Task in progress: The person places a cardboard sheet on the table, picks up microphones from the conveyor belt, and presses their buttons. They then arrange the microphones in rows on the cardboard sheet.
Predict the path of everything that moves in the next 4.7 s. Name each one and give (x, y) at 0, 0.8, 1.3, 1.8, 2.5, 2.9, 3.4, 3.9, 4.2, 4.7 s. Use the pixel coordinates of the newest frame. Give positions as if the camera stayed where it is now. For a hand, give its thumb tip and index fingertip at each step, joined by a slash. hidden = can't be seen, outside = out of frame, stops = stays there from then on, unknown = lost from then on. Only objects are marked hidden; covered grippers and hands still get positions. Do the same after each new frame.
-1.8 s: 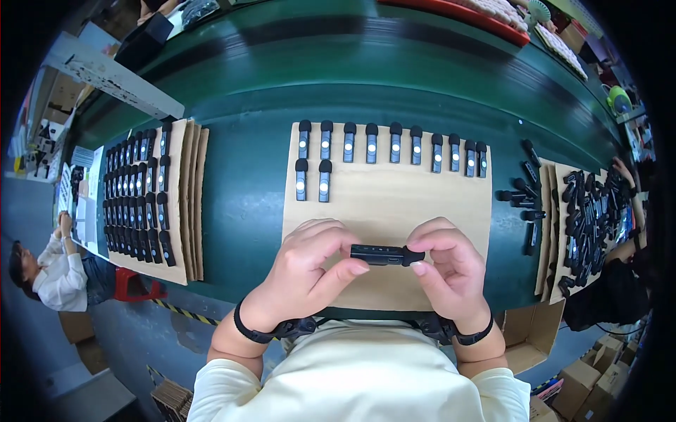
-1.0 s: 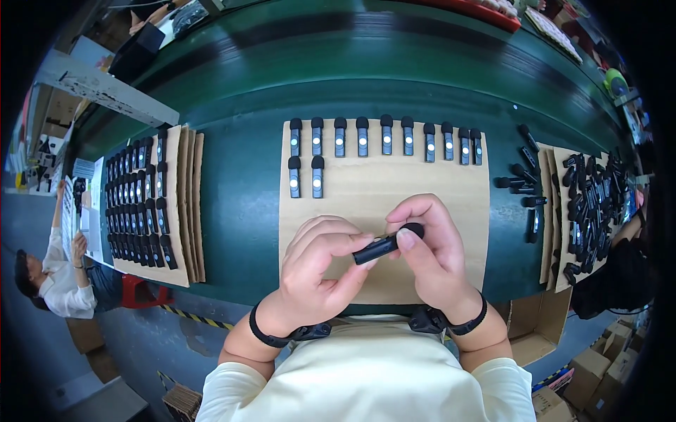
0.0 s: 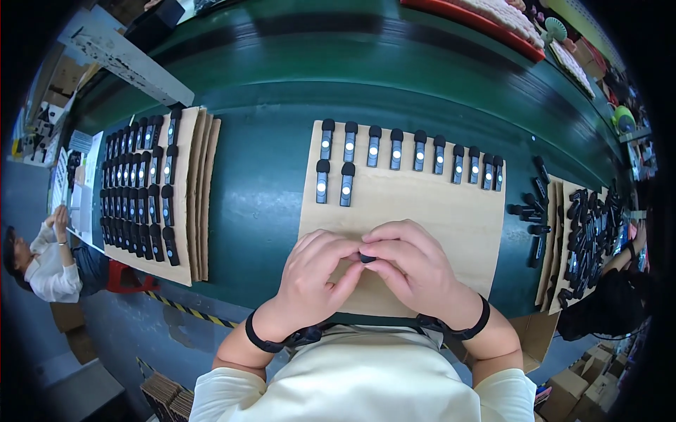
small black microphone: (365, 255) (371, 188) stops
small black microphone: (542, 169) (542, 169) (542, 169) (542, 169) (537, 167) (529, 175) (422, 236) (411, 241) stops
left hand: (358, 268)/(360, 247) (338, 304)/(344, 258) (331, 301)/(337, 259) unknown
right hand: (372, 265)/(371, 246) (378, 223)/(370, 209) (439, 191)/(443, 171) (519, 191)/(525, 181) (536, 167)/(540, 159) (528, 183)/(527, 169) (414, 250)/(420, 226) (406, 254)/(414, 227) (408, 251)/(420, 224) (407, 252)/(420, 229)

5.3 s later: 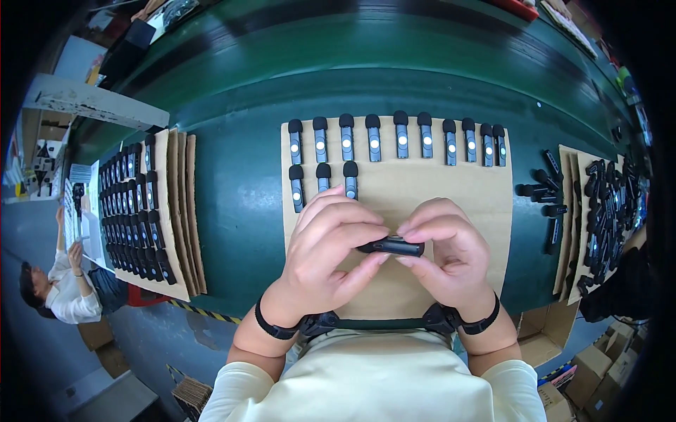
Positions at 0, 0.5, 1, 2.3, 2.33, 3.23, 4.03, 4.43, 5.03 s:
small black microphone: (391, 247) (394, 215) (380, 201) (379, 186) stops
small black microphone: (551, 162) (551, 162) (551, 162) (550, 156) (545, 153) (400, 246) (399, 249) (394, 249) (400, 246)
left hand: (385, 255)/(381, 232) (377, 241)/(368, 226) (371, 254)/(364, 244) (373, 249)/(361, 241) (372, 248)/(360, 240) (385, 257)/(383, 231) (388, 258)/(388, 234) (391, 260)/(389, 234) (391, 254)/(393, 227)
right hand: (396, 257)/(405, 234) (399, 228)/(402, 209) (389, 227)/(381, 209) (548, 167)/(552, 157) (543, 167)/(546, 157) (398, 255)/(402, 232) stops

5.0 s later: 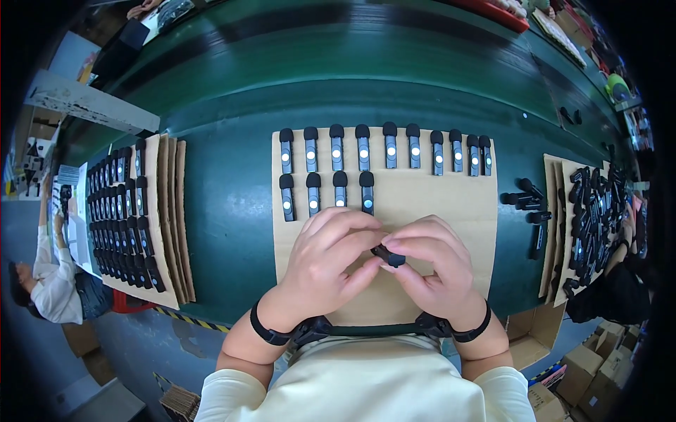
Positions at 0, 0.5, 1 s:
small black microphone: (389, 254) (396, 201) (395, 193)
left hand: (379, 262)/(381, 236) (373, 264)/(367, 249) (373, 268)/(369, 251)
right hand: (389, 264)/(393, 245) (409, 228)/(403, 211) (405, 227)/(395, 207)

